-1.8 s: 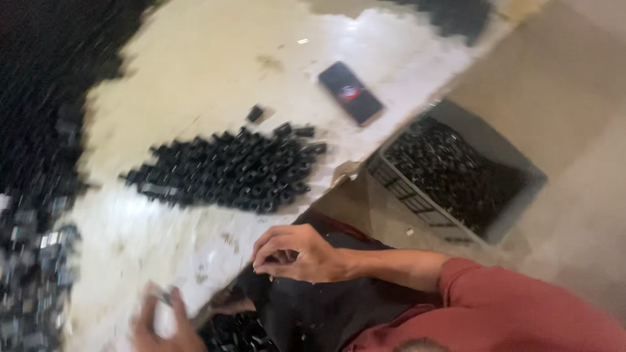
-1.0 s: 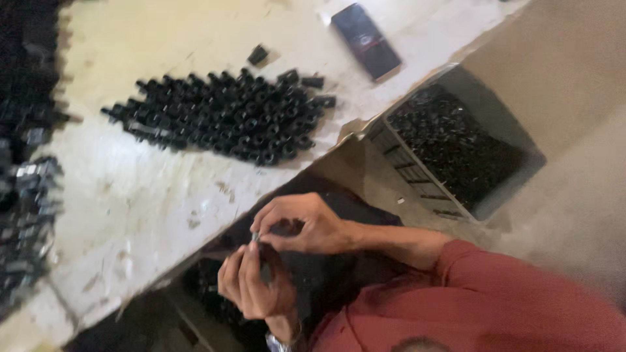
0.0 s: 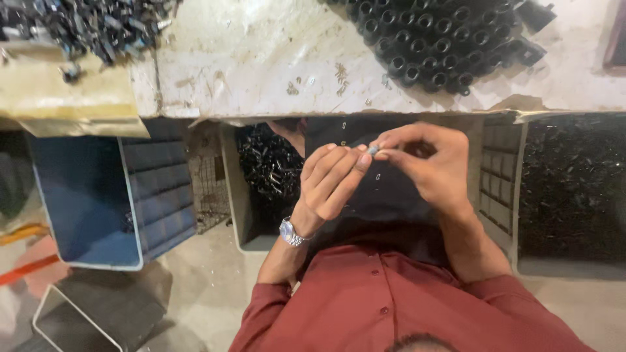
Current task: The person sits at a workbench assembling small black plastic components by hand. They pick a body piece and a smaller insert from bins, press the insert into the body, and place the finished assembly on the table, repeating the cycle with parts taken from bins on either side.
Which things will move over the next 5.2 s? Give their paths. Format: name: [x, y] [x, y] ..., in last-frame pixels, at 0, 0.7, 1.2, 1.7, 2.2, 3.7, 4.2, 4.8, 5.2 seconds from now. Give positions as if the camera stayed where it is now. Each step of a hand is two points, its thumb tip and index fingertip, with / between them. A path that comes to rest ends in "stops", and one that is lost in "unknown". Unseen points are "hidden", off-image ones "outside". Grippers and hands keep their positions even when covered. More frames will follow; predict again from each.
silver lock cylinder with key: [373, 151] [417, 121] [394, 122] [359, 163] hidden hidden hidden hidden hidden
black plastic lock housing: hidden outside [346, 118] [341, 158] hidden hidden hidden hidden hidden
silver lock cylinder with key: hidden hidden hidden hidden hidden [360, 143] [377, 148] [424, 128] [405, 131]
left hand: [360, 159]/[367, 152] outside [343, 121]/[345, 103] [341, 167]/[347, 140] [250, 93]/[251, 76] [351, 149]/[355, 150] [362, 149]/[359, 155] outside unknown
right hand: [382, 155]/[384, 141] [417, 137]/[410, 108] [404, 132]/[408, 118] [349, 161]/[353, 144] [348, 124]/[340, 96] [368, 149]/[371, 145] [379, 150]/[378, 140] [423, 140]/[421, 120] [405, 145]/[415, 113]

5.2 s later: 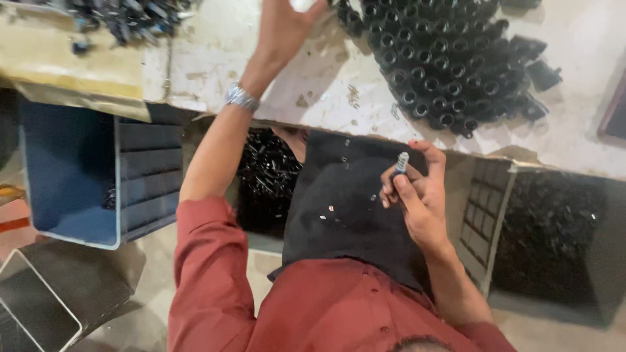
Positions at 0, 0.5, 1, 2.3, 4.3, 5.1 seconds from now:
silver lock cylinder with key: [401, 164] [356, 178] [357, 196] hidden hidden hidden
black plastic lock housing: hidden [337, 168] [339, 186] hidden hidden hidden
right hand: [399, 178]/[413, 149] [365, 185]/[371, 178] [346, 203]/[350, 188] [360, 139]/[354, 126] [360, 126]/[359, 118] [366, 118]/[366, 114]

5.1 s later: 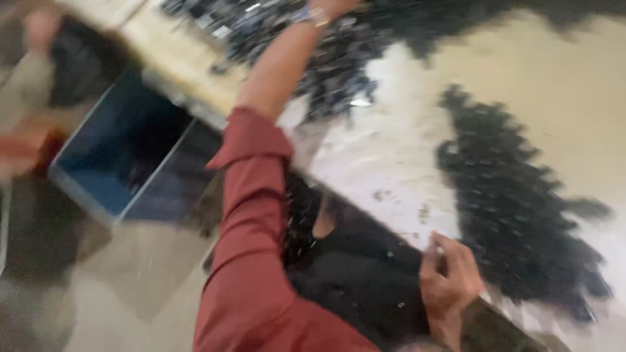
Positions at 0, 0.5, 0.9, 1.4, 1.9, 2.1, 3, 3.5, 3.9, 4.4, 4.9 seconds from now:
bunch of lock cylinders with keys: [337, 78] [333, 111] [334, 130] stops
silver lock cylinder with key: hidden hidden hidden [379, 63] [377, 104] [377, 104] hidden hidden hidden hidden hidden
silver lock cylinder with key: hidden hidden hidden hidden hidden [369, 52] [393, 261] [408, 283] [397, 304] [441, 302] [452, 294]
black plastic lock housing: [438, 150] [438, 150] [438, 150] [438, 150] [438, 150] [438, 150] [438, 150] [437, 153] [436, 155] [436, 158] [404, 194]
right hand: [432, 238]/[435, 235] [427, 247]/[425, 245] [431, 243]/[434, 239] [436, 242]/[440, 238] [428, 240]/[430, 238] [427, 243]/[429, 238] [433, 285]/[440, 284] [413, 289]/[419, 290] [404, 308]/[404, 300] [443, 305]/[439, 290] [459, 306]/[460, 295]

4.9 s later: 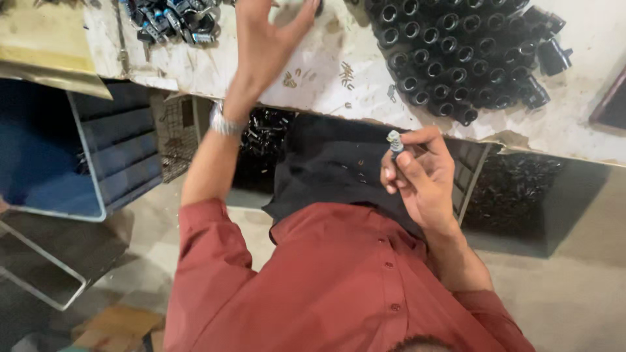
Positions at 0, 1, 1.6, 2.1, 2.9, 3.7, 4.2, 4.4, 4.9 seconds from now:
silver lock cylinder with key: [395, 144] [299, 180] hidden hidden hidden hidden hidden hidden hidden
black plastic lock housing: [315, 41] [291, 164] hidden hidden hidden hidden hidden hidden hidden
silver lock cylinder with key: hidden hidden hidden [270, 36] [349, 143] [413, 149] [346, 153] [350, 161] hidden
black plastic lock housing: outside outside outside outside hidden outside [333, 148] [341, 154] hidden
right hand: [403, 155]/[405, 140] [315, 174]/[315, 158] [349, 130]/[353, 114] [357, 142]/[363, 141] [359, 142]/[363, 139] [419, 151]/[410, 137] [359, 165]/[359, 158] [333, 169]/[334, 159] [321, 133]/[310, 116]

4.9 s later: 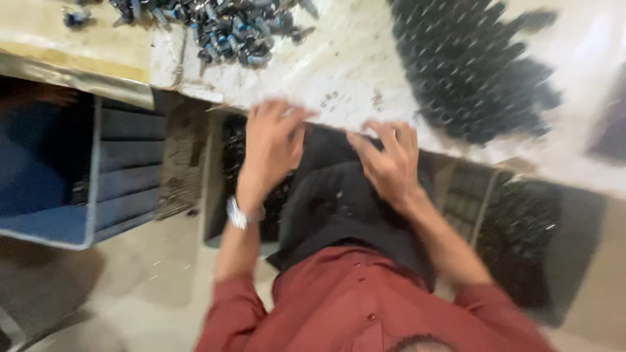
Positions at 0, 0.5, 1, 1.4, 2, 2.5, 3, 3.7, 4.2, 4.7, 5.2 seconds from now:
silver lock cylinder with key: hidden [342, 120] [386, 166] [397, 175] [456, 165] [392, 166] [299, 185] hidden hidden hidden hidden
black plastic lock housing: hidden hidden hidden hidden [400, 17] [377, 159] [284, 175] hidden hidden hidden hidden
silver lock cylinder with key: hidden hidden hidden hidden hidden hidden hidden [303, 52] [378, 164] [383, 180] [435, 169]
left hand: [289, 121]/[302, 108] [348, 117]/[344, 100] [377, 176]/[379, 166] [390, 185]/[393, 176] [397, 25]/[394, 5] [376, 169]/[377, 151] [287, 178]/[292, 142] [304, 64]/[298, 51] [363, 160]/[379, 158] [375, 185]/[375, 180] [410, 52]/[411, 24]
right hand: [354, 148]/[347, 130] [400, 170]/[403, 168] [390, 172]/[399, 168] [400, 179]/[397, 166] [462, 171]/[453, 154] [403, 175]/[405, 168] [352, 170]/[366, 148] [399, 167]/[402, 163] [389, 167]/[396, 161] [386, 183]/[388, 166] [444, 172]/[433, 159]

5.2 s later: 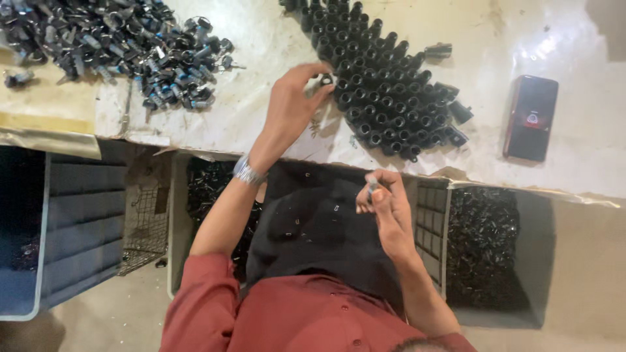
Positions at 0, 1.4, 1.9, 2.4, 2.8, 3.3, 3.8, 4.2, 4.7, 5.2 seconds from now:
silver lock cylinder with key: hidden hidden [233, 61] [250, 70] [250, 70] [267, 114] [328, 199] [338, 206] [373, 190] [326, 204]
silver lock cylinder with key: hidden hidden hidden [255, 123] [229, 116] stops
black plastic lock housing: hidden hidden hidden hidden hidden hidden hidden hidden [319, 127] [313, 197]
left hand: [333, 89]/[329, 67] [209, 71]/[206, 51] [239, 70]/[230, 53] [248, 111]/[256, 78] [220, 92]/[245, 86] [264, 117]/[269, 99] [319, 203]/[326, 197] [318, 172]/[324, 173] [329, 138]/[319, 124] [313, 208]/[326, 188]
right hand: [379, 189]/[370, 178] [346, 183]/[342, 177] [345, 182]/[345, 168] [329, 202]/[326, 195] [347, 205]/[345, 199] [345, 206]/[348, 201] [333, 202]/[338, 196] [346, 208]/[345, 197] [377, 203]/[376, 190] [332, 211]/[337, 202]

